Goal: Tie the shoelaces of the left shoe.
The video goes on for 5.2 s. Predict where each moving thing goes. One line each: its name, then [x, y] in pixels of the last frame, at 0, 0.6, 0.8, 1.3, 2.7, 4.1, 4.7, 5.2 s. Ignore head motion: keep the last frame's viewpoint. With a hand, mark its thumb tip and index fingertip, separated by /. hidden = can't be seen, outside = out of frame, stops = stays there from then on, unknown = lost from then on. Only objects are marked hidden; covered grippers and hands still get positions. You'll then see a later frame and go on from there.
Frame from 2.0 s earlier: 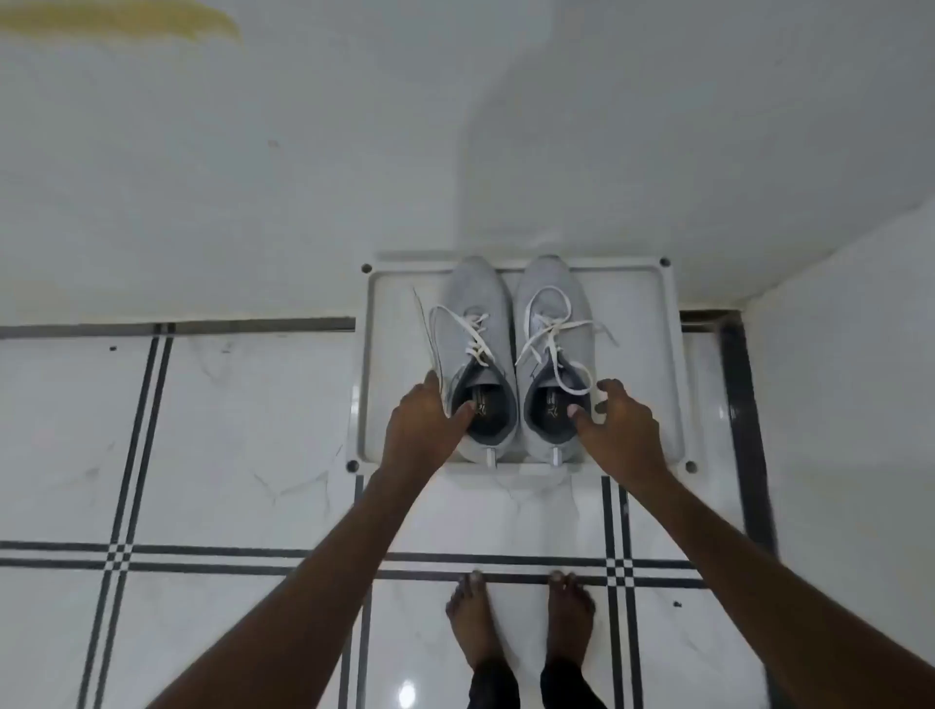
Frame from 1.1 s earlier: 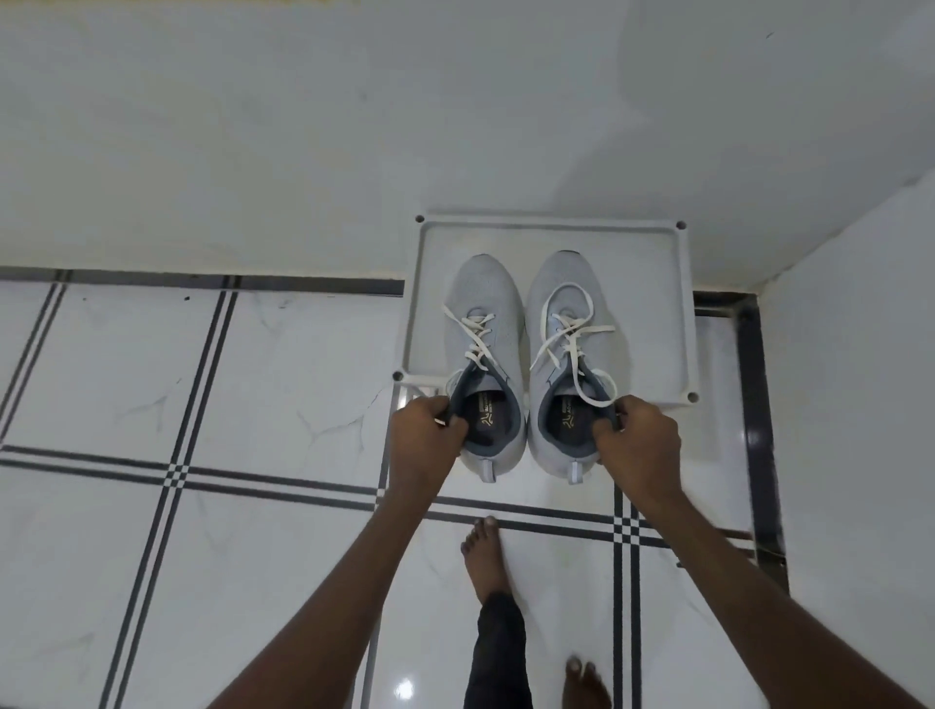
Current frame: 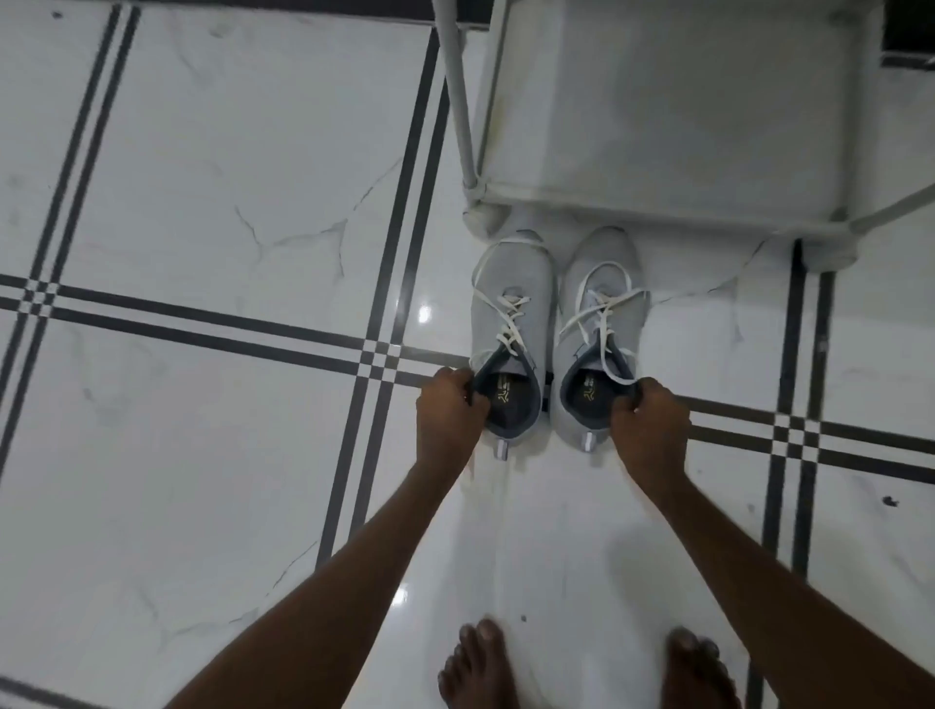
grey sneaker with white laces: [511, 342] [443, 342] [440, 344] [438, 345] [442, 352] stops
left hand: [475, 400]/[477, 402] [418, 378]/[404, 393] [406, 352]/[400, 371] [390, 348]/[389, 351] [386, 336]/[374, 350] [449, 309]/[457, 299] [410, 304]/[418, 291] [422, 303]/[419, 285]
right hand: [635, 400]/[633, 410] [445, 335]/[455, 337] [458, 327]/[456, 330] [515, 290]/[489, 293] [493, 336]/[492, 326] [433, 268]/[423, 267] [450, 310]/[428, 309] [441, 293]/[436, 294]

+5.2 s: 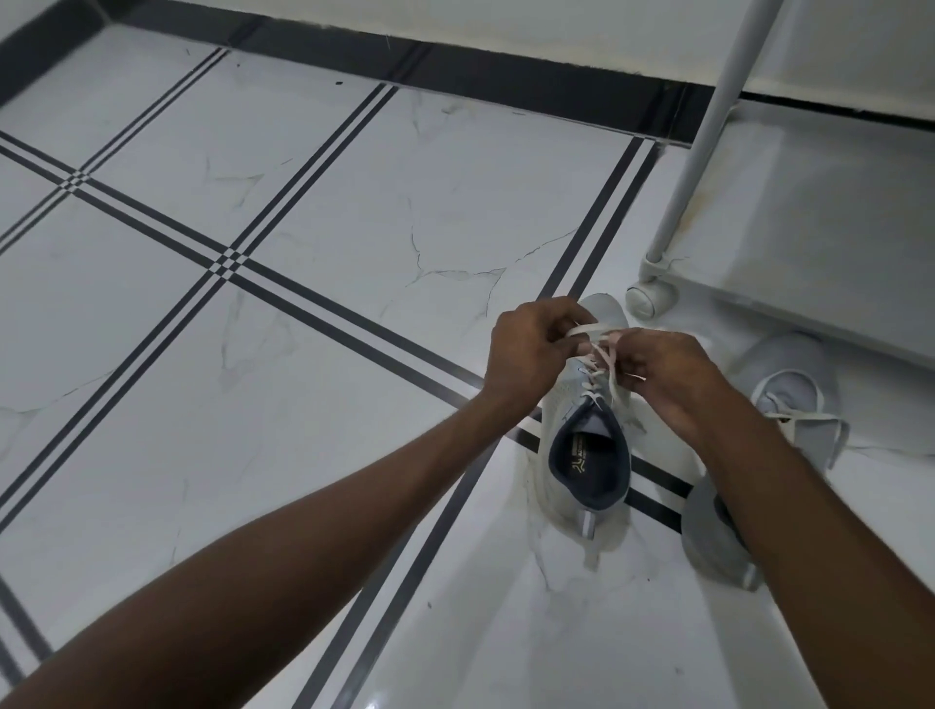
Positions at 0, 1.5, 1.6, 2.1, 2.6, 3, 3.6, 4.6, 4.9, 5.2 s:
grey sneaker with white laces: [589, 415] [578, 415] [575, 415] [572, 420] stops
left hand: [588, 348]/[590, 328] [528, 423]/[524, 420] [522, 418]/[515, 420] [556, 370]/[562, 372] [567, 366]/[587, 355] [576, 376]/[583, 382] [573, 395]/[568, 394] [526, 427]/[510, 428] [545, 441]/[540, 433] [536, 424]/[540, 421]
right hand: [608, 345]/[599, 346] [655, 433]/[643, 430] [650, 433]/[643, 428] [611, 396]/[608, 406] [597, 383]/[586, 367] [597, 383]/[577, 358] [593, 387]/[599, 381] [631, 419]/[624, 422] [613, 411]/[610, 408] [631, 411]/[593, 396]

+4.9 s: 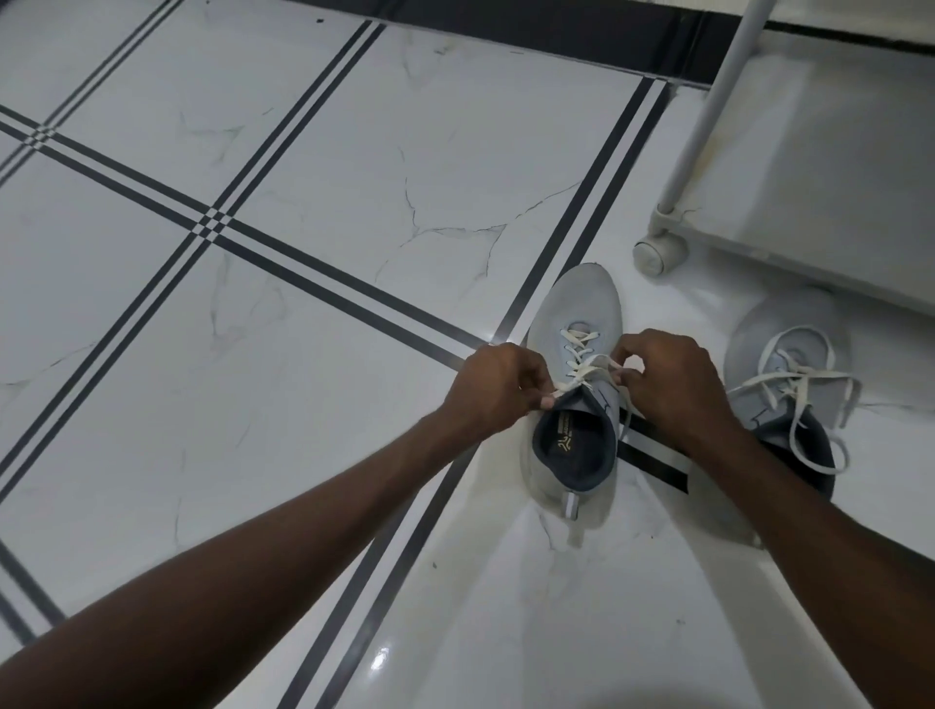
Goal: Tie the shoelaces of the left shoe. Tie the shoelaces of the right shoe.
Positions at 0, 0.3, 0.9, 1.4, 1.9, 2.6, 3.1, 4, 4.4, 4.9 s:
grey sneaker with white laces: [576, 387] [577, 387] [575, 390] [572, 398] [570, 397] [570, 405] stops
left hand: [551, 402]/[545, 394] [541, 386]/[545, 382] [512, 397]/[520, 407] [555, 402]/[554, 357] [549, 397]/[548, 399] [557, 397]/[552, 374] [781, 390]/[762, 372] [780, 396]/[783, 374] [750, 412]/[764, 396] [702, 386]/[715, 395]
right hand: [620, 371]/[618, 368] [639, 370]/[600, 356] [680, 377]/[656, 394] [623, 397]/[604, 359] [596, 396]/[605, 392] [628, 386]/[620, 378] [854, 421]/[884, 458] [904, 432]/[926, 399] [835, 445]/[847, 451] [878, 476]/[877, 473]

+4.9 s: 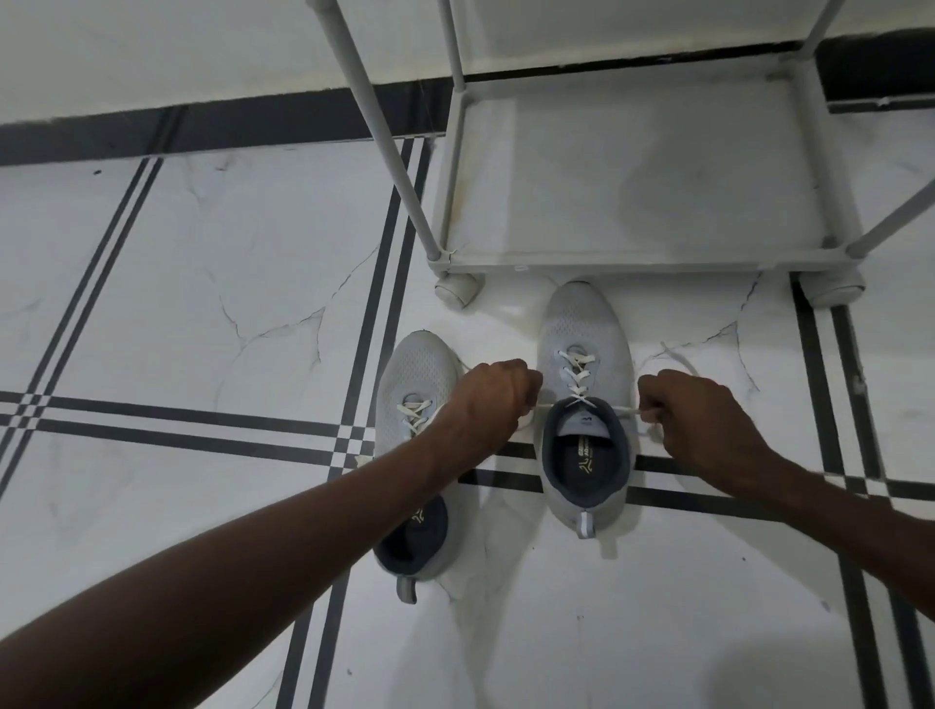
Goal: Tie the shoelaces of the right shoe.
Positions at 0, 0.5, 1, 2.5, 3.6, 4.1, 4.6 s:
left hand: [511, 400]/[526, 403] [546, 377]/[539, 397] [557, 367]/[552, 373] [572, 344]/[570, 341] [584, 382]/[574, 380] [500, 414]/[512, 419] [521, 418]/[528, 417]
right hand: [668, 420]/[656, 422] [628, 383]/[622, 399] [636, 338]/[635, 348] [617, 319]/[605, 341] [627, 389]/[622, 387] [693, 414]/[677, 419] [645, 409]/[637, 408]

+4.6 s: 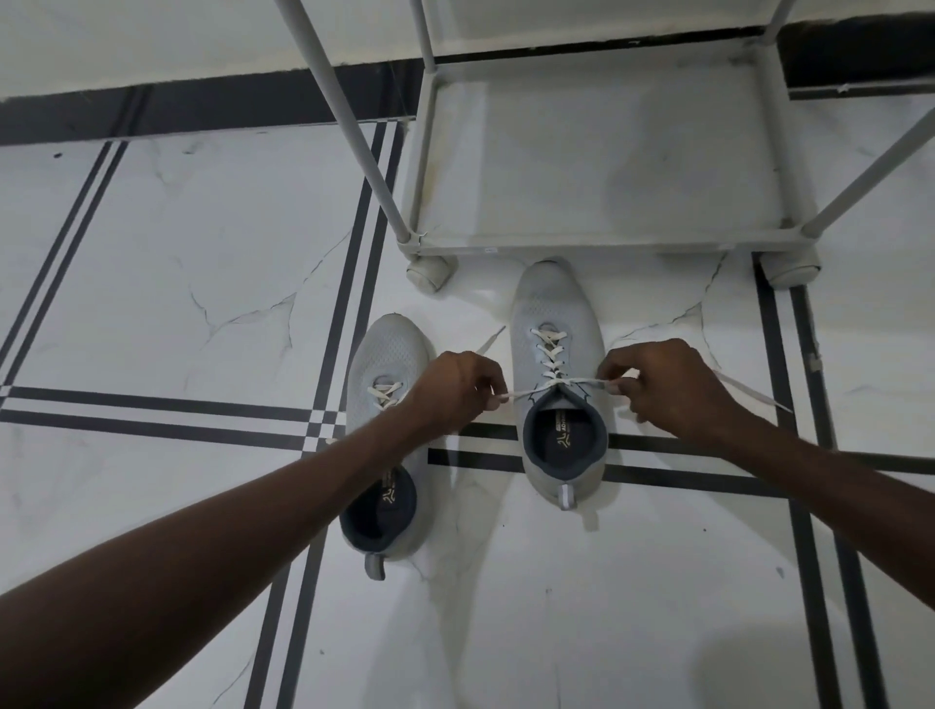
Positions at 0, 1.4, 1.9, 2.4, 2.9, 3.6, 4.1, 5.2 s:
left hand: [491, 398]/[498, 396] [544, 318]/[546, 323] [555, 351]/[560, 344] [564, 336]/[568, 348] [572, 354]/[559, 354] [501, 403]/[487, 404] [523, 410]/[517, 407] [493, 404]/[483, 422]
right hand: [611, 387]/[603, 386] [574, 350]/[568, 356] [571, 349]/[549, 325] [578, 361]/[584, 349] [575, 360]/[555, 361] [645, 383]/[636, 388] [616, 379]/[614, 379] [590, 372]/[622, 388]

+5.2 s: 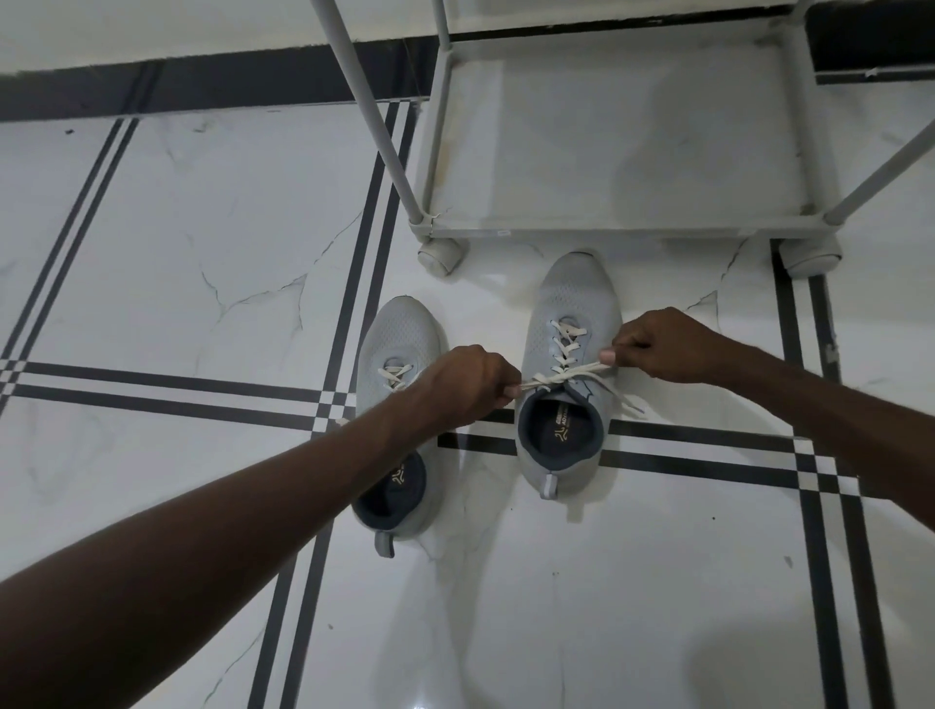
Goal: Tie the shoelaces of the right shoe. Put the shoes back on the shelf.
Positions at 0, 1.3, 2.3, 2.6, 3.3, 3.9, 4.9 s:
grey sneaker with white laces: [397, 422] [397, 422] [397, 422] [397, 422] [411, 415] [340, 404] hidden
grey sneaker with white laces: [568, 374] [561, 381] [562, 384] [562, 386] [535, 392] [464, 370] hidden
left hand: [501, 387]/[491, 405] [538, 389]/[536, 382] [532, 396]/[504, 405] [535, 400]/[508, 408] [392, 477]/[383, 444] [302, 495]/[308, 453] unknown
right hand: [600, 358]/[632, 375] [584, 377]/[584, 373] [579, 377]/[589, 387] [574, 372]/[587, 376] [551, 449]/[569, 434] [511, 443]/[528, 433] unknown

